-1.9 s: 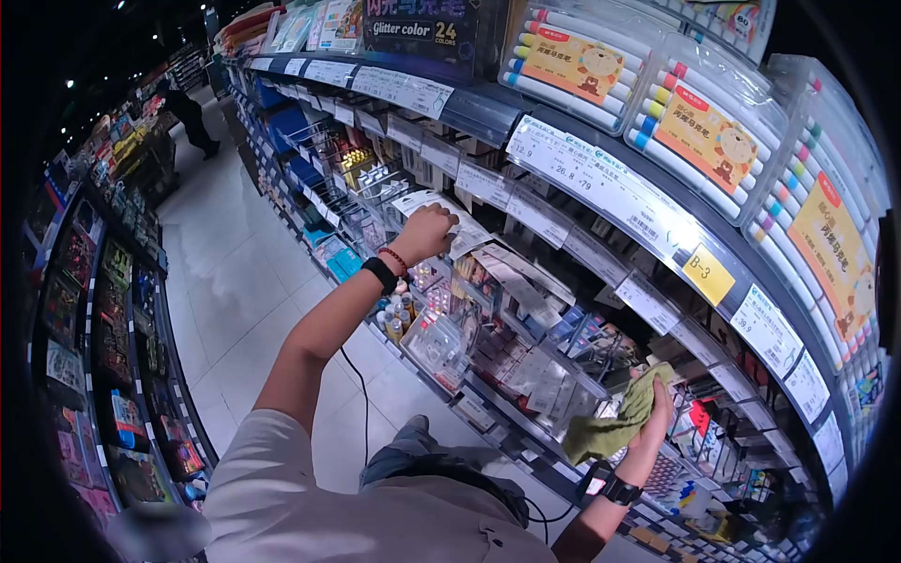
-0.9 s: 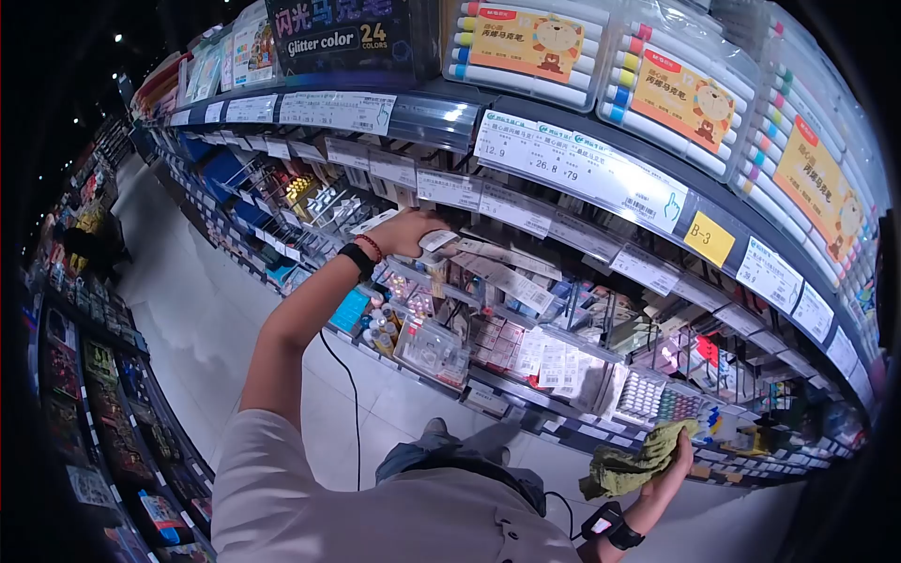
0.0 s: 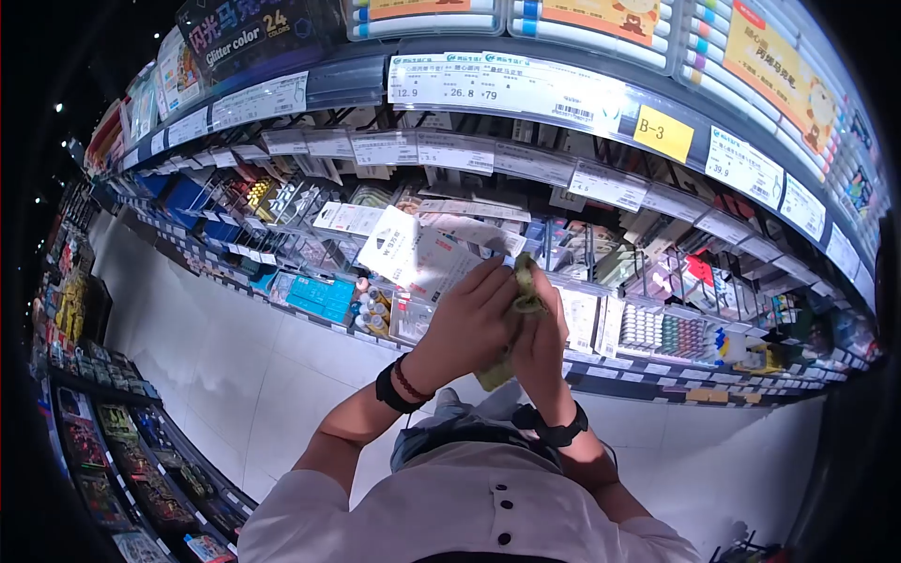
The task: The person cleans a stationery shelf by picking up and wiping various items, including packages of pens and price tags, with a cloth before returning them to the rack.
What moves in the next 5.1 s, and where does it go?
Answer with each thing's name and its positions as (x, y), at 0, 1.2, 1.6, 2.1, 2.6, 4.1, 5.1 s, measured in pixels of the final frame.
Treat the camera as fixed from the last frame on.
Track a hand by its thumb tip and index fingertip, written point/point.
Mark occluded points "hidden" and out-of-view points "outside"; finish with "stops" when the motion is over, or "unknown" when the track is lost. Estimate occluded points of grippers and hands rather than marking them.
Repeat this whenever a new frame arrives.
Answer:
green cleaning cloth: (518, 310) (555, 315) (599, 307) (586, 320) (633, 305) (564, 358) (581, 326)
red and white pen package: (420, 260) (561, 283) (570, 346) (556, 332) (543, 341) (547, 279) (632, 262)
left hand: (507, 330)/(519, 305) (481, 292)/(549, 285) (582, 400)/(570, 315) (541, 324)/(548, 291) (540, 312)/(567, 333) (533, 276)/(530, 250) (358, 272)/(365, 272)
right hand: (535, 311)/(532, 271) (506, 369)/(519, 310) (599, 278)/(603, 285) (626, 284)/(603, 267) (664, 280)/(639, 301) (561, 340)/(568, 326) (637, 294)/(623, 291)

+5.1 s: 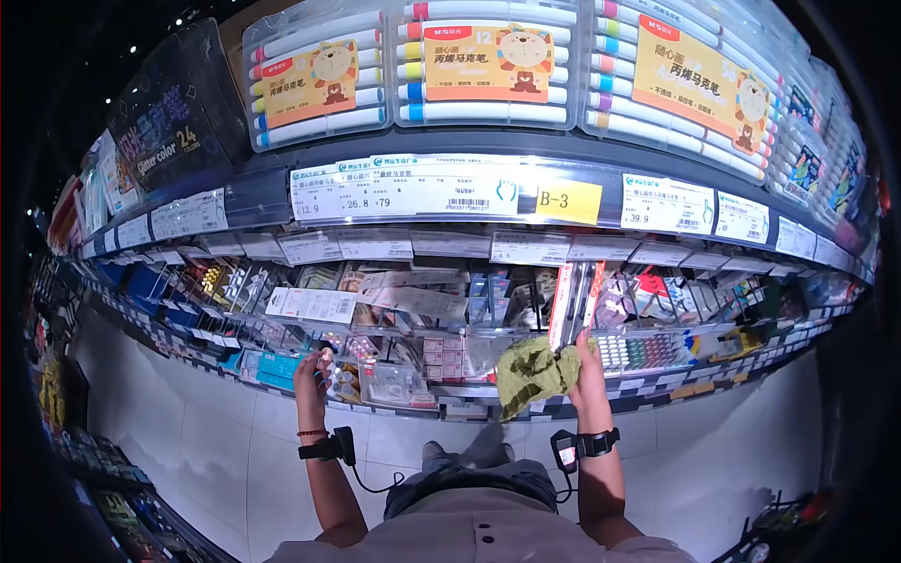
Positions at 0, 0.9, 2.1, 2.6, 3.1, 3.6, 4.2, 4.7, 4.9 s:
green cleaning cloth: (535, 374) (528, 341) (602, 420) (431, 417) (549, 409) (594, 391) (590, 448) (495, 544) (512, 551)
red and white pen package: (574, 303) (559, 289) hidden hidden hidden hidden hidden hidden hidden
red and white pen package: (311, 304) (311, 304) (287, 302) (353, 337) (444, 377) (547, 412) (534, 468) (490, 559) outside
left hand: (313, 356)/(320, 354) (313, 375)/(320, 372) (239, 307)/(241, 313) (415, 413)/(408, 424) (552, 453)/(551, 417) (567, 431)/(550, 405) (519, 481)/(544, 461) outside/(495, 557) outside
right hand: (585, 333)/(571, 332) (573, 295)/(554, 299) (640, 369)/(629, 389) (435, 472)/(433, 391) (570, 382)/(569, 382) (597, 393)/(597, 377) (601, 421)/(578, 411) (517, 555)/(517, 525) outside/(506, 546)

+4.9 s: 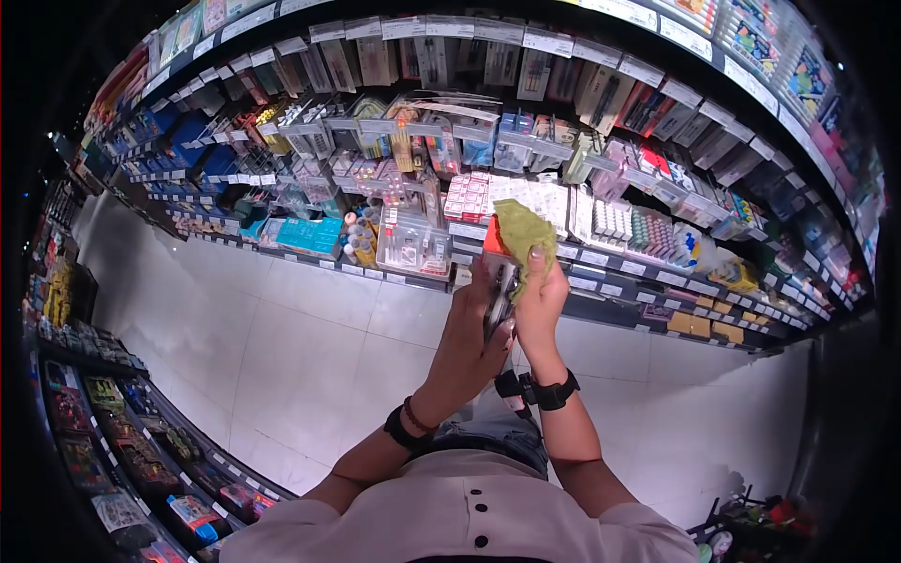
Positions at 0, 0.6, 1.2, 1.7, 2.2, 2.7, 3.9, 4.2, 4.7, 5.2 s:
green cleaning cloth: (525, 239) (454, 296) (468, 340) (429, 301) (516, 278) (534, 240) (556, 143) (565, 129) (623, 201) (640, 233)
red and white pen package: (498, 281) (413, 269) (390, 275) (413, 285) (432, 293) (490, 187) (565, 125) hidden hidden hidden
left hand: (508, 327)/(478, 264) (413, 275)/(405, 253) (384, 268)/(410, 244) (416, 313)/(406, 276) (412, 265)/(448, 267) (494, 172)/(504, 193) (398, 134)/(406, 134) (396, 105)/(405, 106) (420, 86)/(428, 77) (415, 79)/(424, 72)
right hand: (535, 249)/(518, 247) (453, 316)/(444, 290) (475, 299)/(457, 299) (428, 340)/(435, 314) (532, 276)/(518, 272) (539, 209)/(527, 210) (582, 113)/(574, 121) (594, 116)/(583, 124) (666, 193)/(654, 194) (683, 231)/(672, 229)

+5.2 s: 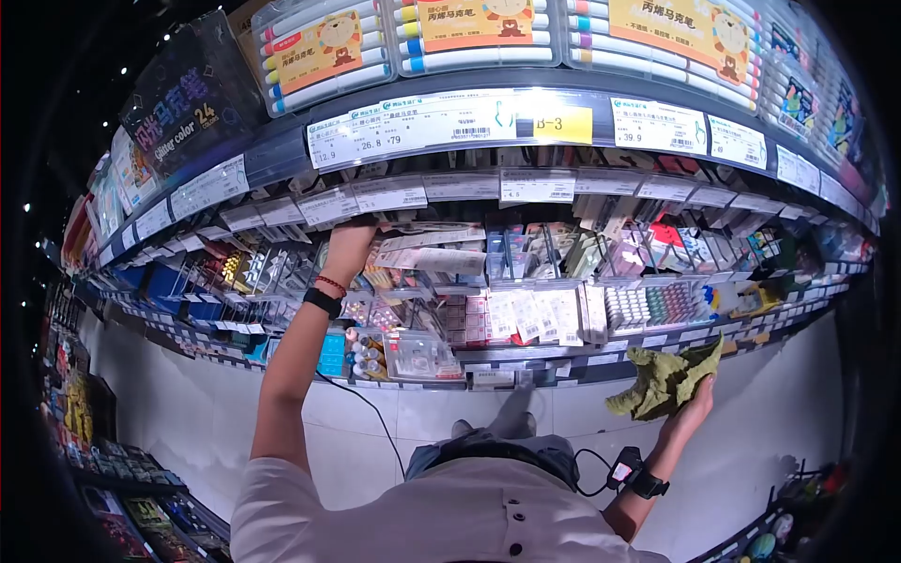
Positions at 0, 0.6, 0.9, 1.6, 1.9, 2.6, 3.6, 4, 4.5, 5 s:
green cleaning cloth: (666, 380) (502, 344) (508, 326) (514, 322) (489, 325) (471, 306) (471, 345) (484, 388) (548, 382) (499, 325)
red and white pen package: hidden hidden (502, 335) (484, 298) (492, 398) (496, 382) (458, 314) (445, 325) (437, 326) (460, 327)
left hand: (372, 235)/(380, 223) (456, 356)/(475, 336) (467, 348)/(461, 307) (459, 332)/(489, 288) (477, 329)/(519, 316) (451, 325)/(488, 299) (422, 304)/(477, 278) (389, 304)/(426, 287) (383, 302)/(443, 290) (425, 314)/(484, 293)
right hand: (713, 376)/(700, 363) (494, 376)/(492, 333) (521, 350)/(525, 332) (476, 369)/(494, 307) (486, 356)/(501, 282) (475, 354)/(482, 299) (461, 423)/(456, 335) (483, 393)/(490, 356) (545, 346)/(543, 357) (477, 389)/(471, 354)

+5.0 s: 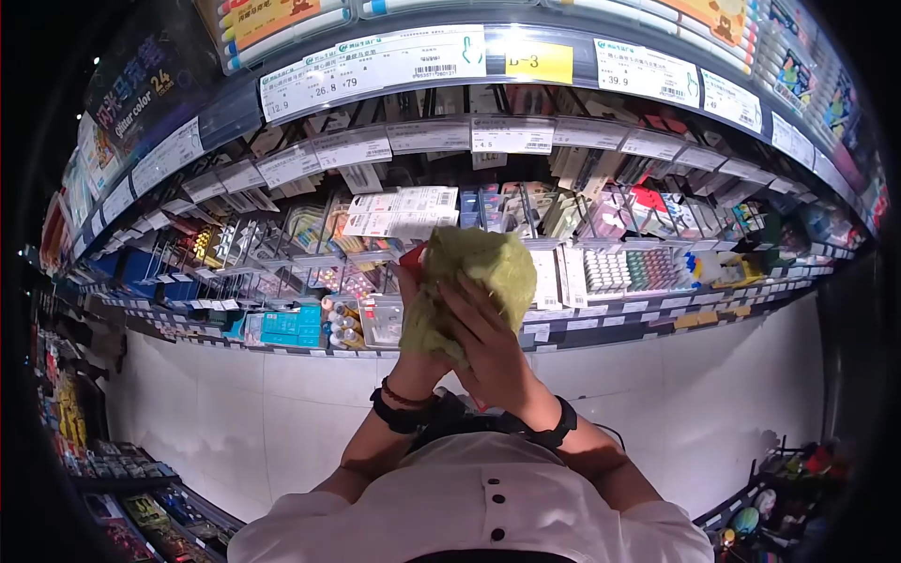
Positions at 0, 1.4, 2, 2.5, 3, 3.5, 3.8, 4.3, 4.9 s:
green cleaning cloth: (472, 286) (556, 273) (547, 268) (551, 267) (554, 269) (556, 270) (548, 225) (455, 220) (471, 220)
red and white pen package: (429, 289) (566, 209) (554, 205) (558, 203) (562, 206) (560, 211) hidden hidden hidden
left hand: (391, 275)/(455, 252) (316, 310)/(330, 291) (297, 339)/(305, 321) (295, 344)/(304, 328) (304, 338)/(315, 325) (310, 335)/(320, 324) (308, 327)/(318, 316) (295, 352)/(307, 339) (295, 362)/(305, 349)
right hand: (450, 356)/(442, 318) (583, 234)/(578, 238) (572, 232)/(571, 236) (573, 231)/(571, 233) (583, 233)/(579, 237) (578, 231)/(577, 237) (572, 184)/(589, 175) (428, 216)/(424, 191) (436, 217)/(442, 187)

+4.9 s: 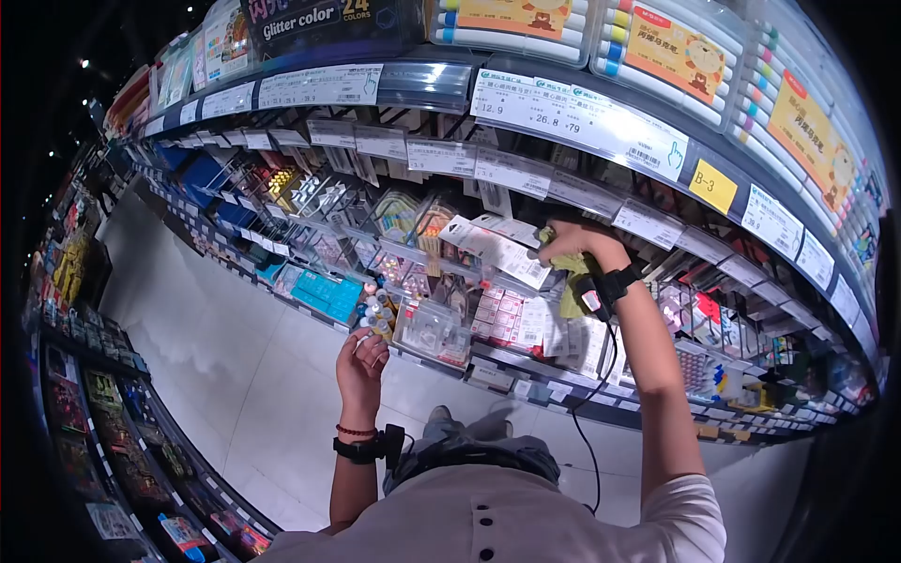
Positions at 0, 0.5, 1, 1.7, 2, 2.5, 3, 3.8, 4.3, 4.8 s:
green cleaning cloth: (567, 274) (589, 331) (576, 371) (588, 325) (631, 351) (625, 352) (509, 350) (554, 321) (485, 338) (509, 437)
red and white pen package: (510, 234) (506, 259) (463, 327) (528, 406) (556, 414) (526, 356) (481, 306) (515, 307) (423, 317) (482, 322)
left hand: (351, 339)/(365, 331) (440, 312)/(443, 288) (450, 303)/(479, 277) (539, 360)/(557, 332) (567, 430)/(591, 383) (525, 330)/(544, 316) (465, 276)/(507, 276) (506, 338)/(526, 318) (395, 299)/(439, 279) (436, 295)/(493, 272)
right hand: (541, 260)/(550, 233) (565, 321)/(554, 269) (598, 331)/(599, 354) (544, 373)/(564, 342) (621, 346)/(628, 344) (577, 394)/(623, 330) (511, 389)/(525, 354) (520, 363)/(538, 319) (499, 394)/(491, 361) (513, 386)/(508, 361)

